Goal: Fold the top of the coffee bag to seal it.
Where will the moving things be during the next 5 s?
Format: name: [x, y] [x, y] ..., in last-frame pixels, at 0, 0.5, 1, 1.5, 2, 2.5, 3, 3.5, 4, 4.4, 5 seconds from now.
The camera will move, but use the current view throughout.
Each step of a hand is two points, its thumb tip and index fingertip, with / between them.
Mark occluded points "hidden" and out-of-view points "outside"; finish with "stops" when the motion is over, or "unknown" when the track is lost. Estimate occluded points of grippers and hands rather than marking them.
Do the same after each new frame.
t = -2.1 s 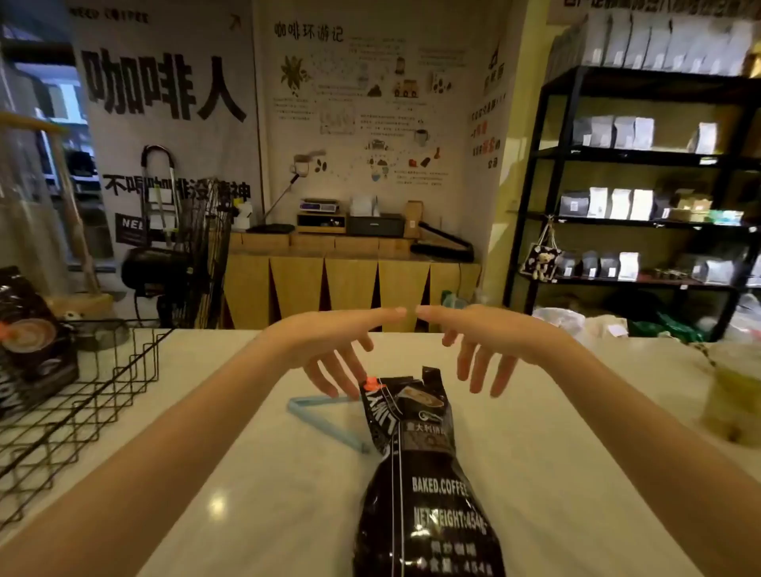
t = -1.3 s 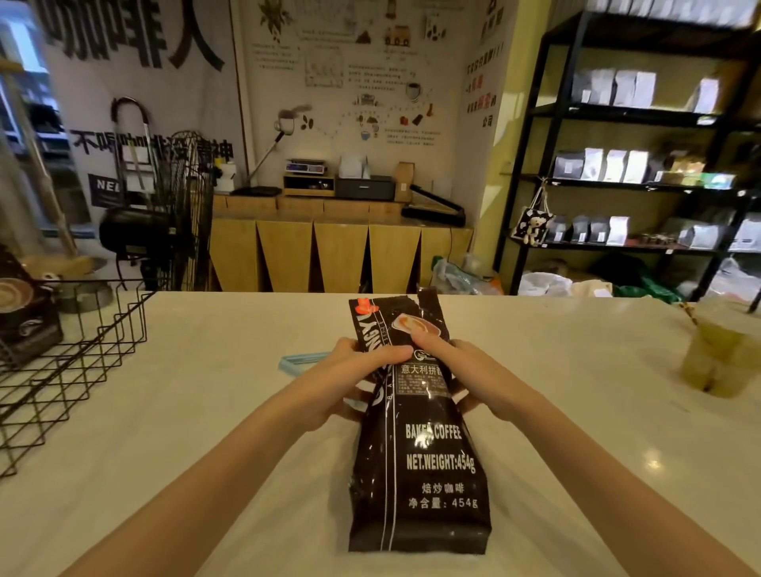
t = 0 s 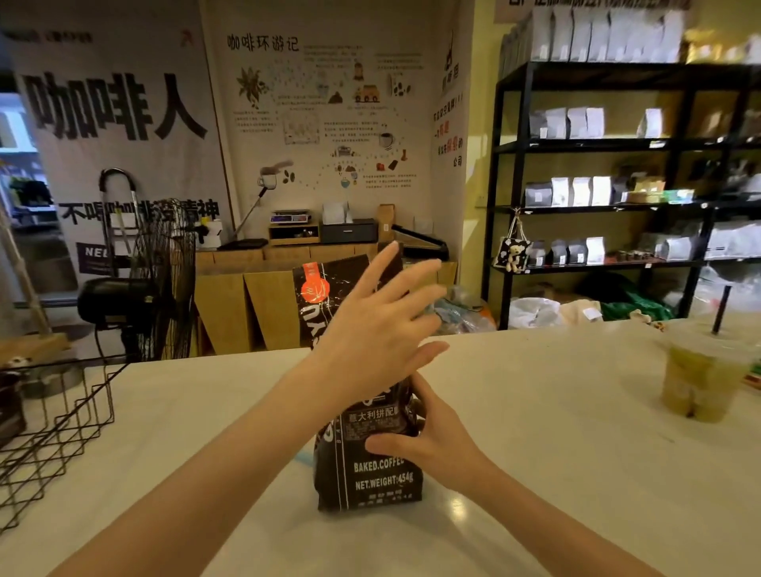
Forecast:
black coffee bag: [363, 393] [340, 399] [330, 407] [315, 416] [324, 417] [340, 407] [325, 411] [308, 408] [367, 414] [380, 404] [350, 395]
left hand: [446, 341]/[434, 322] [379, 275]/[358, 304] [375, 283]/[353, 316] [363, 322]/[344, 323] [402, 327]/[348, 306] [428, 305]/[355, 313] [334, 402]/[283, 341] [370, 432]/[346, 399] [413, 412]/[380, 390] [409, 420]/[390, 398] [391, 421]/[376, 374]
right hand: [360, 444]/[375, 366] [361, 427]/[379, 370] [372, 391]/[349, 380] [360, 396]/[342, 389] [381, 404]/[363, 421] [387, 380]/[364, 394] [377, 373]/[363, 356] [336, 320]/[333, 267] [350, 332]/[386, 338] [376, 285]/[411, 306] [367, 281]/[396, 300]

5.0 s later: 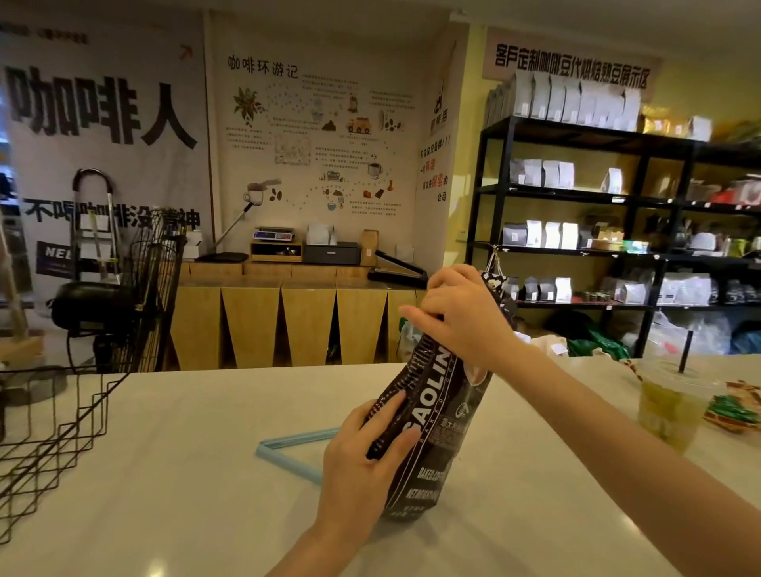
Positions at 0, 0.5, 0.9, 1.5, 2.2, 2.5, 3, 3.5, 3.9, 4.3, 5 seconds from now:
black coffee bag: [438, 399] [461, 403] [457, 403] [453, 402] [447, 404] [433, 403] [398, 407] [388, 410] [386, 401] stops
left hand: [422, 433]/[409, 388] [440, 402]/[430, 394] [420, 376]/[432, 378] [469, 377]/[441, 335] [447, 363]/[439, 349] [442, 319]/[440, 319] [382, 325]/[379, 332] [374, 314]/[387, 311] [372, 311]/[368, 293] [456, 263]/[432, 235] [437, 273]/[413, 284]
right hand: [400, 303]/[421, 322] [453, 334]/[451, 331] [449, 323]/[453, 326] [428, 301]/[458, 311] [419, 268]/[443, 288] [401, 261]/[422, 281] [453, 232]/[476, 200] [405, 347]/[407, 324] [413, 340]/[409, 321] [410, 338]/[405, 326] [415, 315]/[405, 330]

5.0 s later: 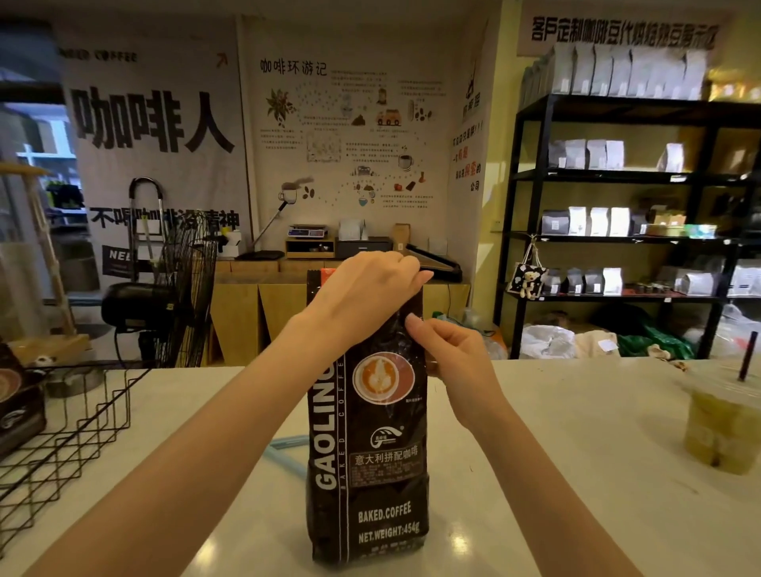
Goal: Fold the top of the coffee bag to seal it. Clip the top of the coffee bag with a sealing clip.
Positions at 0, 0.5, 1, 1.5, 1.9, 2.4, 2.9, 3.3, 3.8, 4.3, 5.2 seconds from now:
black coffee bag: [369, 413] [370, 415] [371, 422] [371, 432] [371, 437] stops
light blue sealing clip: [291, 452] [291, 452] [291, 452] [291, 452] [291, 452] [291, 452] [291, 452] [291, 452] [294, 453] [343, 321] [372, 352]
left hand: [428, 273]/[403, 285] [339, 326]/[312, 272] [339, 327]/[351, 300] [358, 346]/[360, 337] [352, 334]/[354, 334] [346, 335]/[361, 345] [338, 333]/[360, 346] [316, 328]/[344, 338] [282, 455]/[284, 445] [292, 348]/[306, 345] [343, 355]/[347, 321]
right hand: [403, 319]/[391, 336] [408, 318]/[399, 339] [404, 337]/[407, 292] [404, 346]/[399, 331] [401, 346]/[394, 338] [411, 339]/[397, 343] [414, 337]/[393, 343] [408, 338]/[398, 339] [411, 343]/[398, 343] [415, 341]/[401, 340] [429, 317]/[426, 281]

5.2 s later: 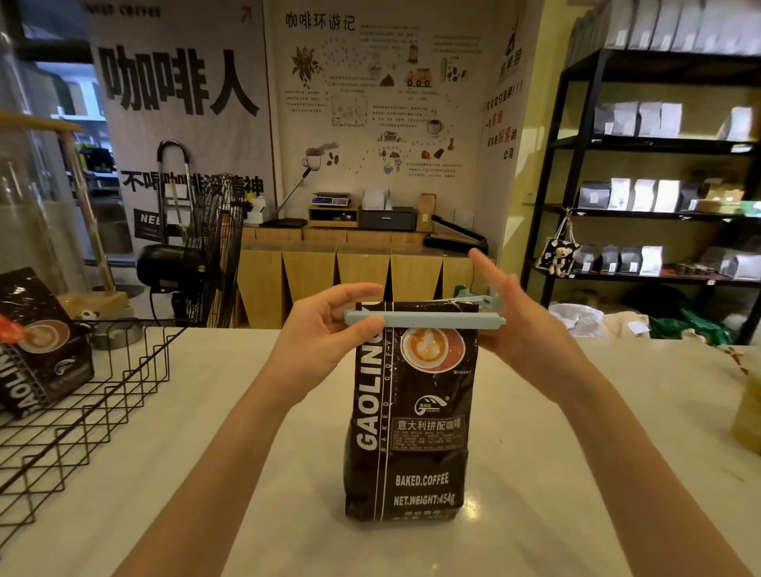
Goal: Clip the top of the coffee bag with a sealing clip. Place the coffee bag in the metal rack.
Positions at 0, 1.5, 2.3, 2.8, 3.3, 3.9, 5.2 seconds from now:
black coffee bag: [410, 408] [411, 415] [412, 415] [412, 410] [389, 392] [17, 273] outside
light blue sealing clip: [423, 318] [436, 319] [440, 319] [431, 316] [396, 297] outside outside
left hand: [385, 321]/[390, 287] [450, 314]/[451, 296] [452, 313]/[455, 296] [403, 358]/[372, 320] [367, 351]/[358, 331] outside outside
right hand: [475, 286]/[472, 248] [479, 327]/[470, 308] [482, 321]/[480, 303] [478, 320]/[474, 300] [408, 356]/[400, 331] [55, 220]/[66, 241] outside

